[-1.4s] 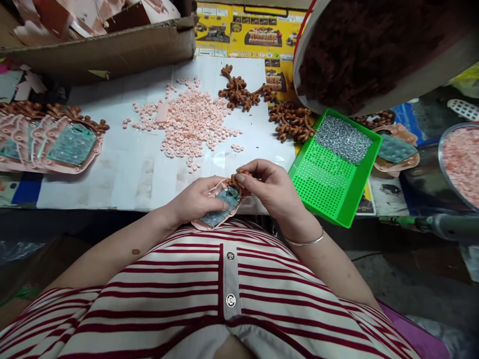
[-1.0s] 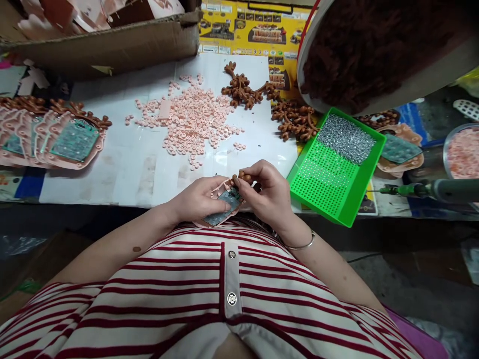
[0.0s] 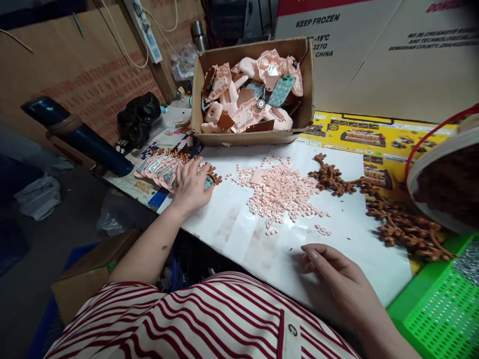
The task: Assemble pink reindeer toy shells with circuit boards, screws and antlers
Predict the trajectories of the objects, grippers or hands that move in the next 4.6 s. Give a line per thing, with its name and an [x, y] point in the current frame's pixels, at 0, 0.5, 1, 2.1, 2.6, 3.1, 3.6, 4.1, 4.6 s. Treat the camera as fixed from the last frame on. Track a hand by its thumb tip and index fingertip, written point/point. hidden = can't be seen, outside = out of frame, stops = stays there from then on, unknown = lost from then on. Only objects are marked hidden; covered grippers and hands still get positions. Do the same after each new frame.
pink toy shell: hidden hidden hidden [305, 174] [298, 178] [287, 189] [320, 269] [315, 273] [311, 270]
green and brown circuit board: hidden hidden hidden [315, 236] [330, 226] [313, 225] hidden hidden hidden
small round black speaker: hidden hidden hidden [304, 260] [297, 233] [342, 269] [340, 258] [335, 255] [332, 255]
left hand: [210, 183]/[209, 164] [248, 117]/[245, 102] [246, 81]/[238, 78] [316, 189]/[320, 160] [305, 190]/[312, 171] [298, 205]/[299, 172] [334, 300]/[342, 265] [332, 308]/[334, 270] [324, 300]/[334, 254]
right hand: [307, 249]/[301, 251] [306, 242]/[299, 251] [307, 242]/[299, 250] [327, 283]/[311, 236] [292, 268]/[289, 228] [339, 291]/[333, 252] [336, 267]/[342, 246] [338, 268]/[335, 254] [335, 264]/[330, 254]

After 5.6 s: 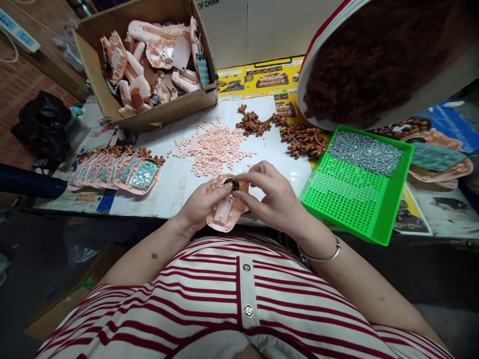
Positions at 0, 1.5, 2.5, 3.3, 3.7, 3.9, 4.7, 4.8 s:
green and brown circuit board: hidden [259, 176] [243, 202] [235, 209] [235, 209] [233, 208] stops
small round black speaker: [232, 184] [238, 197] [233, 191] [231, 188] stops
left hand: [234, 182]/[239, 184] [242, 204]/[244, 195] [241, 198]/[241, 196] [237, 193]/[242, 189] [235, 191]/[240, 188] stops
right hand: [235, 191]/[231, 176] [252, 173]/[259, 189] [247, 204]/[234, 195] [244, 213]/[229, 205] [243, 212]/[230, 204] [243, 211]/[229, 204] [237, 209]/[229, 200] [236, 209]/[229, 199]

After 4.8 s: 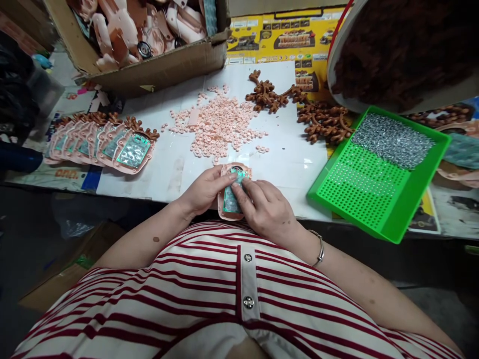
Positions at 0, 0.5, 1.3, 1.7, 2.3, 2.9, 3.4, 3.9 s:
pink toy shell: [233, 191] [234, 193] [233, 191] [251, 183] [263, 185] [262, 183] [293, 187] [297, 180]
green and brown circuit board: [234, 195] [235, 196] [235, 194] [250, 185] [261, 186] [260, 185] [288, 188] [292, 183]
small round black speaker: [237, 172] [236, 172] [236, 172] [254, 163] [268, 166] [266, 167] [298, 169] [301, 163]
gray electric screwdriver: [465, 211] [465, 211] [465, 211] [465, 211] [465, 211] [465, 211] outside outside
left hand: [241, 177]/[244, 173] [244, 180]/[246, 176] [244, 182]/[247, 172] [261, 186]/[262, 163] [279, 193]/[277, 167] [273, 189]/[272, 171] [304, 194]/[303, 176] [307, 185]/[305, 169]
right hand: [241, 197]/[233, 186] [243, 198]/[233, 187] [227, 210]/[232, 174] [240, 202]/[249, 168] [270, 190]/[264, 172] [279, 191]/[276, 166] unknown

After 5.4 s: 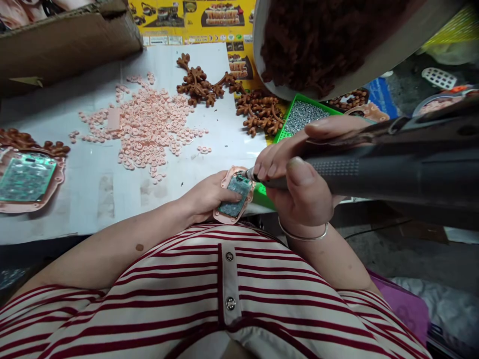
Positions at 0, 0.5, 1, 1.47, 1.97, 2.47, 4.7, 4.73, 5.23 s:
pink toy shell: [234, 195] [234, 195] [233, 195] [234, 195] [241, 203] [241, 203] [229, 186] stops
green and brown circuit board: [235, 196] [235, 196] [234, 196] [234, 196] hidden hidden [229, 187] stops
small round black speaker: [242, 177] [242, 178] [241, 177] [241, 177] hidden hidden [233, 165] stops
gray electric screwdriver: hidden hidden [374, 165] [382, 166] [451, 165] outside [449, 158] [452, 159] [442, 156]
left hand: [248, 201]/[249, 180] [249, 201]/[247, 183] [248, 202]/[247, 184] [248, 203]/[249, 181] [219, 207]/[252, 185] [222, 213]/[263, 194] [242, 190]/[240, 175] stops

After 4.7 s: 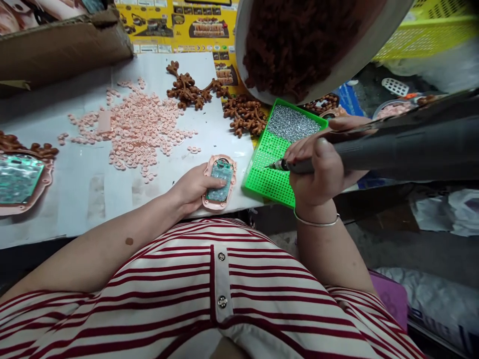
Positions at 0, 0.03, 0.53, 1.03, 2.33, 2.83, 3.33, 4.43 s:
pink toy shell: [219, 182] [219, 182] [218, 183] [217, 178] [217, 180] [197, 186] [168, 187] [139, 181]
green and brown circuit board: [219, 183] [219, 183] [218, 184] [217, 180] [218, 180] [198, 186] [169, 188] [142, 183]
small round black speaker: [222, 164] [222, 163] [221, 163] [218, 160] [219, 162] [200, 165] [170, 166] [135, 159]
gray electric screwdriver: [385, 148] [387, 148] [378, 145] hidden [324, 209] [386, 231] [396, 205] [396, 205]
left hand: [230, 186]/[229, 172] [230, 185]/[229, 172] [230, 184]/[229, 171] [228, 182]/[226, 168] [227, 184]/[225, 169] [207, 189]/[210, 171] [175, 190]/[184, 170] [148, 183]/[152, 157]
right hand: [310, 142]/[313, 129] [310, 144]/[315, 131] [298, 147]/[309, 135] unknown

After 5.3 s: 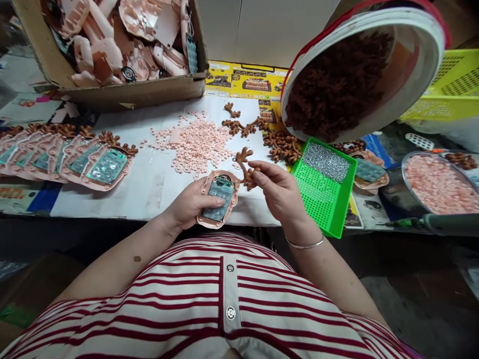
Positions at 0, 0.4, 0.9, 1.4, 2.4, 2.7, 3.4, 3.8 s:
pink toy shell: [218, 199] [220, 203] [221, 204] [224, 215] [219, 210] [220, 210] [110, 173] [109, 177]
green and brown circuit board: [219, 200] [221, 204] [221, 205] [225, 216] [220, 211] [221, 211] [117, 171] [112, 176]
small round black speaker: [224, 181] [228, 185] [228, 187] [235, 200] [229, 194] [229, 194] hidden hidden
brown plastic antler: [243, 160] [231, 170] [234, 169] [239, 186] [231, 181] [232, 181] [108, 143] [118, 148]
brown plastic antler: [249, 182] [249, 182] [249, 182] [247, 194] [242, 194] [242, 192] [128, 154] [131, 155]
left hand: [229, 204]/[234, 183] [233, 207]/[235, 191] [231, 208]/[235, 193] [234, 223]/[239, 210] [231, 216]/[236, 206] [229, 216]/[236, 204] [121, 174]/[114, 154] [108, 118]/[96, 99]
right hand: [252, 173]/[250, 164] [244, 182]/[238, 174] [244, 184]/[240, 178] [240, 188]/[235, 181] [246, 178]/[235, 178] [236, 191]/[236, 183] [229, 192]/[228, 191] [228, 191]/[226, 193]

